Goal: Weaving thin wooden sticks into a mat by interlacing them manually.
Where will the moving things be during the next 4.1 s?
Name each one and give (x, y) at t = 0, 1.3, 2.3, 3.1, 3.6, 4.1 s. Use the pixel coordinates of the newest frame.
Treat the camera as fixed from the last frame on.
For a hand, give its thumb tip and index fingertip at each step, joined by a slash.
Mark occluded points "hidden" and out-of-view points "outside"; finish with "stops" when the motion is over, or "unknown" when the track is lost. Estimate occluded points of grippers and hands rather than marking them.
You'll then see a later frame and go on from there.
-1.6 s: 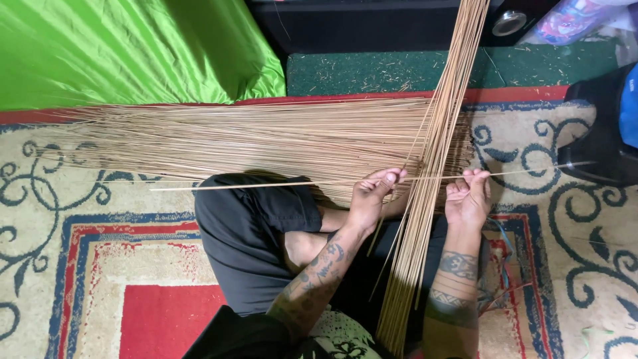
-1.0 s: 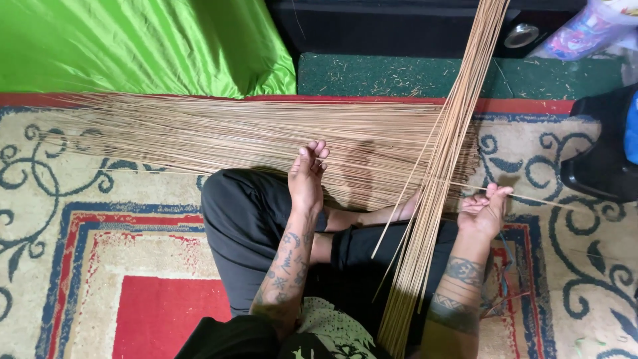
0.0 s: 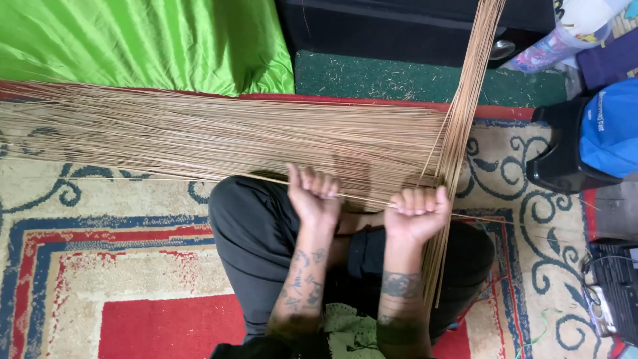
thin wooden stick: (379, 201) (504, 218) (529, 174) (517, 146) (456, 119) (281, 26)
left hand: (281, 165)/(301, 190) (370, 200)/(372, 197) (351, 262)/(351, 266) (350, 252)/(359, 256) (369, 223)/(371, 230) (346, 234)/(348, 232)
right hand: (451, 191)/(436, 213) (508, 217)/(487, 195) (562, 151)/(563, 145) (519, 141)/(514, 134) (388, 186)/(380, 179) (381, 198)/(370, 182)

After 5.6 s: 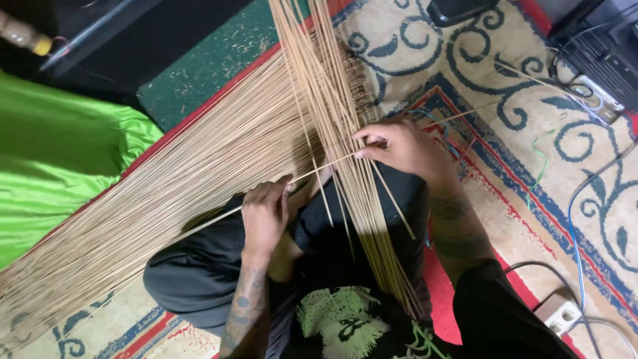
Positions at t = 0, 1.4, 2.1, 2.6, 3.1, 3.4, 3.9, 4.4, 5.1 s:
bundle of thin wooden sticks: (334, 120) (334, 120) (320, 99) (337, 97) (337, 97) (337, 97) (337, 106) (336, 107) (391, 57)
thin wooden stick: (324, 167) (292, 160) (157, 238) (263, 181) (315, 67) outside (336, 63) hidden hidden
left hand: (292, 184)/(293, 180) (292, 166)/(297, 164) (160, 244)/(161, 239) (207, 223)/(206, 216) (224, 216)/(206, 200) (163, 245)/(151, 241) (322, 182)/(301, 162) (344, 181)/(338, 157) (348, 253)/(347, 230)
right hand: (362, 159)/(355, 142) (461, 127)/(455, 106) (334, 132)/(356, 116) (388, 123)/(392, 117) (454, 69)/(450, 78) (434, 65)/(426, 73) (363, 136)/(365, 128) (320, 147)/(328, 144) (361, 20)/(348, 18)

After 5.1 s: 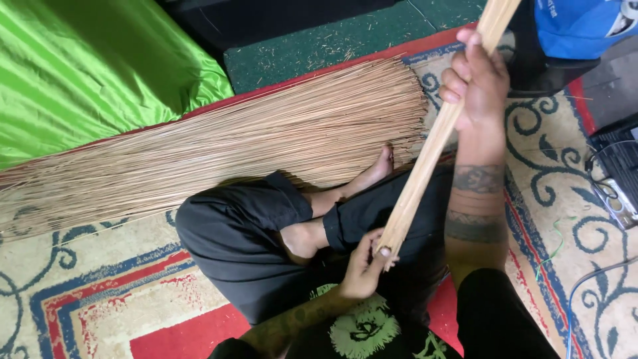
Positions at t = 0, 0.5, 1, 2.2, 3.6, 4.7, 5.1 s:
bundle of thin wooden sticks: (467, 85) (369, 99) (375, 81) (403, 60) (418, 54) (487, 108) (492, 116)
left hand: (385, 251)/(387, 230) (343, 221)/(343, 210) (346, 234)/(343, 217) (370, 262)/(363, 248) (306, 183)/(314, 193) (287, 152)/(301, 155) (274, 151)/(295, 152)
right hand: (478, 37)/(463, 34) (351, 114)/(350, 115) (363, 108)/(356, 108) (390, 102)/(383, 103) (335, 154)/(339, 146) (398, 118)/(390, 130) (468, 100)/(451, 114)

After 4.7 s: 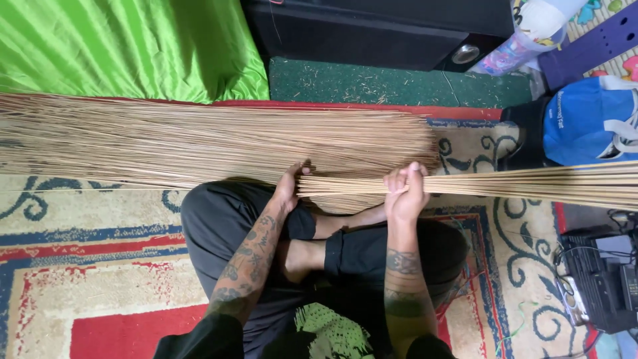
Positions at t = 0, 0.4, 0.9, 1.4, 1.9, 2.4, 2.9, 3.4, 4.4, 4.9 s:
bundle of thin wooden sticks: (483, 184) (492, 193) (474, 195) (456, 181) (477, 198) (480, 179) (495, 181) (501, 183) (494, 178) (477, 134)
left hand: (298, 161)/(309, 168) (287, 156)/(305, 163) (281, 159)/(304, 166) (299, 162)/(319, 170) (296, 168)/(309, 169) (336, 191)/(331, 175) (380, 204)/(377, 197) (371, 203)/(369, 196) (361, 209)/(355, 206) (393, 284)/(384, 270)
right hand: (424, 166)/(413, 174) (493, 172)/(475, 179) (482, 182)/(465, 182) (425, 174)/(429, 160) (509, 180)/(500, 176) (461, 163)/(454, 160) (437, 173)/(433, 171) (447, 172)/(451, 169) (422, 174)/(412, 174) (431, 176)/(442, 164)

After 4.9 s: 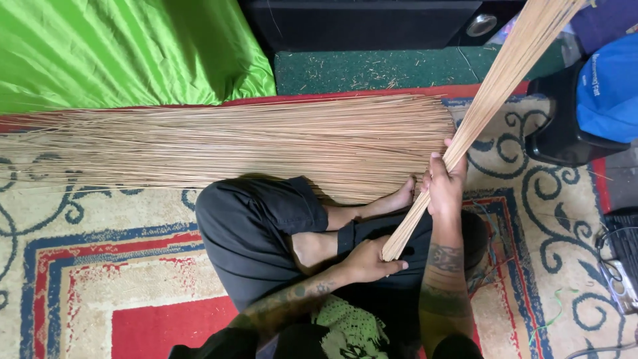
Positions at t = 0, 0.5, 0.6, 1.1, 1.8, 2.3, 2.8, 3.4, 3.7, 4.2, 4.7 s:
bundle of thin wooden sticks: (485, 105) (442, 123) (455, 124) (461, 131) (452, 133) (445, 133) stops
thin wooden stick: hidden hidden hidden hidden hidden (492, 90) (481, 99) (489, 94) (493, 95) hidden hidden
left hand: (405, 269)/(395, 256) (358, 188)/(347, 168) (336, 174)/(327, 154) (331, 179)/(326, 168) (331, 181)/(329, 164) (319, 172)/(323, 161) (326, 176)/(323, 164) (326, 176)/(321, 164) (325, 175)/(320, 164) (318, 177)/(318, 163) (311, 175)/(314, 166)
right hand: (437, 155)/(449, 140) (428, 190)/(434, 186) (439, 190)/(451, 185) (442, 199)/(468, 184) (444, 203)/(463, 177) (435, 166)/(484, 142) (466, 153)/(463, 147) (474, 177)/(473, 164) (472, 189)/(475, 171) (450, 197)/(459, 188) (465, 190)/(476, 178)

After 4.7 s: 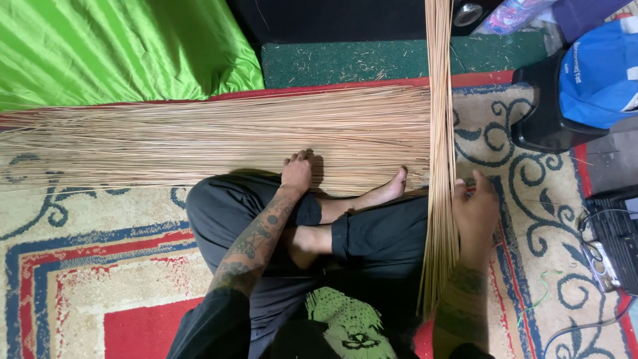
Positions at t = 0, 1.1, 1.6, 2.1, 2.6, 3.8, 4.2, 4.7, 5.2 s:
thin wooden stick: hidden (316, 168) (375, 178) (437, 199) (444, 187) (452, 203) (430, 169) (412, 188) (400, 171)
left hand: (306, 172)/(309, 163) (310, 168)/(306, 173) (323, 177)/(317, 181) (306, 164)/(301, 165) (309, 166)/(310, 166) (326, 175)/(328, 176) (296, 158)/(297, 154) (256, 146)/(254, 145) (225, 142)/(224, 136)
right hand: (460, 183)/(470, 171) (320, 183)/(323, 166) (358, 175)/(361, 164) (361, 174)/(359, 168) (380, 174)/(377, 169) (350, 174)/(349, 170) (399, 155)/(399, 152) (375, 171)/(366, 168) (412, 170)/(411, 158)

